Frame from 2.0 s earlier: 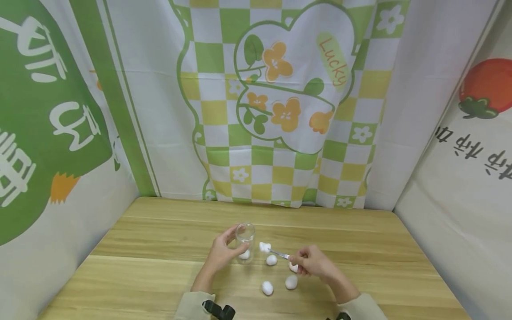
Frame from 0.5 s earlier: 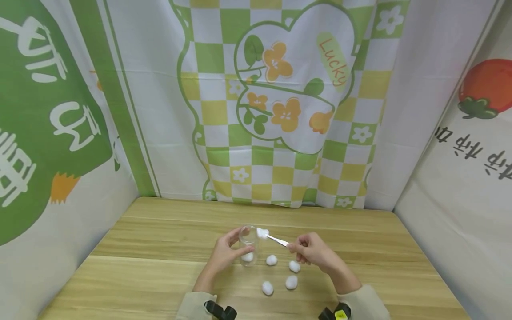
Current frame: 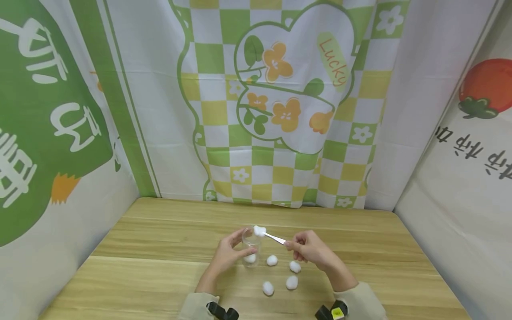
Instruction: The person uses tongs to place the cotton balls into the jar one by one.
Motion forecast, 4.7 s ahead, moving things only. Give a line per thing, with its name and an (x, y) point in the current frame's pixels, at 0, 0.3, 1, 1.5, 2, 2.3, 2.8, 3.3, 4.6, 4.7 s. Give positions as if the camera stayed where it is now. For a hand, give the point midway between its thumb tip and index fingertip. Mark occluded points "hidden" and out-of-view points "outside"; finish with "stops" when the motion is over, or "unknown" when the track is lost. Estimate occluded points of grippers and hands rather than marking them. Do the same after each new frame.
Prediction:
metal tongs: (276, 239) (275, 239) (273, 240) (273, 240) (275, 241) (277, 245) (278, 253) (280, 262) (288, 284) (287, 285)
white cotton ball: (260, 231) (258, 231) (257, 235) (257, 258) (257, 258) (257, 258) (257, 258) (257, 258) hidden hidden
right hand: (279, 245) (278, 246) (276, 246) (277, 247) (280, 249) (283, 252) (283, 260) (285, 269) (291, 287) (292, 287)

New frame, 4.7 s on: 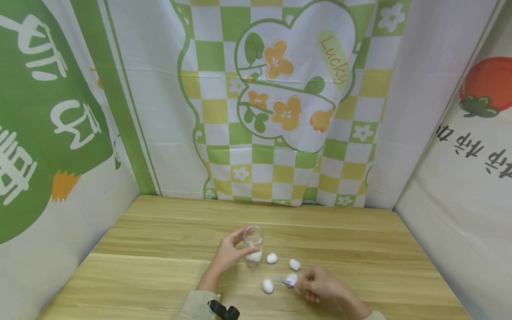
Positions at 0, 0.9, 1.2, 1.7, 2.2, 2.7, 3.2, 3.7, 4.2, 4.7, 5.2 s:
metal tongs: (287, 283) (286, 289) (285, 290) (281, 288) (284, 281) (286, 277) (283, 277) (283, 275) (284, 271) (286, 264) (287, 256)
white cotton ball: (268, 286) (268, 286) (268, 286) (264, 284) (268, 277) (270, 272) (267, 272) (268, 269) (268, 266) (269, 257) (271, 250)
right hand: (291, 285) (293, 291) (291, 293) (287, 291) (289, 284) (289, 281) (286, 280) (286, 277) (287, 276) (290, 269) (291, 262)

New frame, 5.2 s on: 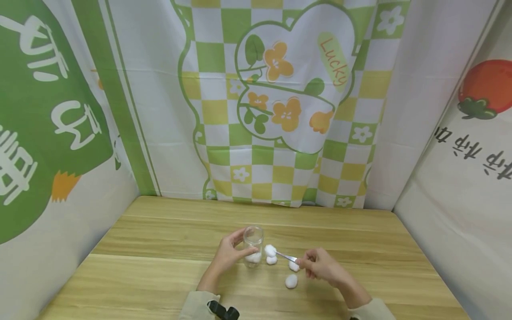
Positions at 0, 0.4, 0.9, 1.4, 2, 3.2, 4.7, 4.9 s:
metal tongs: (287, 257) (288, 252) (285, 246) (282, 241) (278, 238) (272, 238) (282, 246) (283, 248)
white cotton ball: (270, 251) (270, 246) (268, 240) (264, 234) (261, 232) (257, 256) hidden hidden
right hand: (290, 262) (292, 258) (290, 253) (286, 248) (282, 245) (276, 244) (286, 253) (286, 254)

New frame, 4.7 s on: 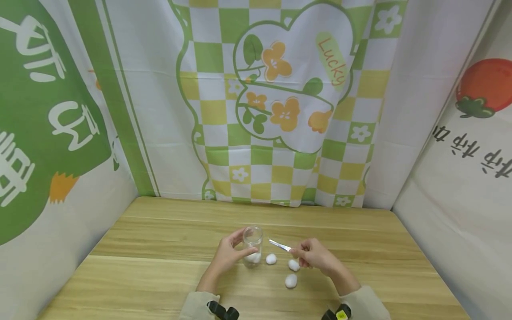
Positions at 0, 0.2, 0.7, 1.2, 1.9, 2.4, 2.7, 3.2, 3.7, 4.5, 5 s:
metal tongs: (282, 246) (282, 248) (284, 255) (286, 262) (286, 265) (285, 264) (284, 263) stops
right hand: (285, 253) (286, 254) (287, 260) (287, 265) (289, 270) (287, 268) stops

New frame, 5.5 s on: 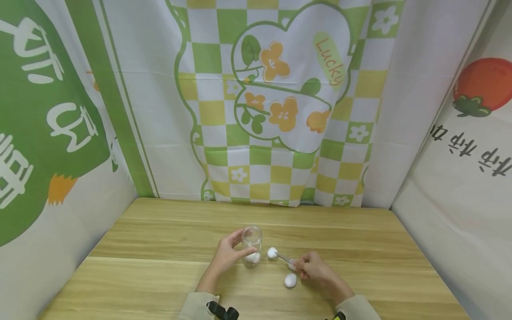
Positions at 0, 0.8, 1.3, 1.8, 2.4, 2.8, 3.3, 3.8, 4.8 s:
metal tongs: (286, 260) (287, 257) (289, 253) (301, 237) (299, 236) (294, 235) (285, 233) (278, 235) (269, 240)
white cotton ball: (273, 252) (274, 250) (275, 243) (295, 224) (295, 223) (288, 221) (277, 219) (268, 222) (256, 228)
right hand: (287, 264) (288, 263) (288, 259) (292, 246) (292, 246) (287, 244) (280, 244) (275, 246) (268, 249)

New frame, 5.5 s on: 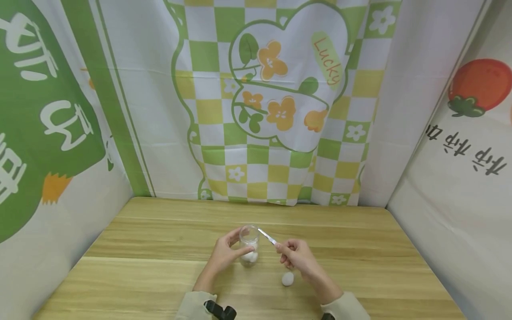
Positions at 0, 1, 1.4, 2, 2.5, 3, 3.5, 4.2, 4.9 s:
metal tongs: (268, 237) (283, 239) (289, 243) (294, 250) (299, 257) (305, 263) stops
right hand: (269, 247) (284, 249) (289, 253) (295, 258) (301, 265) (307, 269) (309, 272) (306, 272) (305, 270)

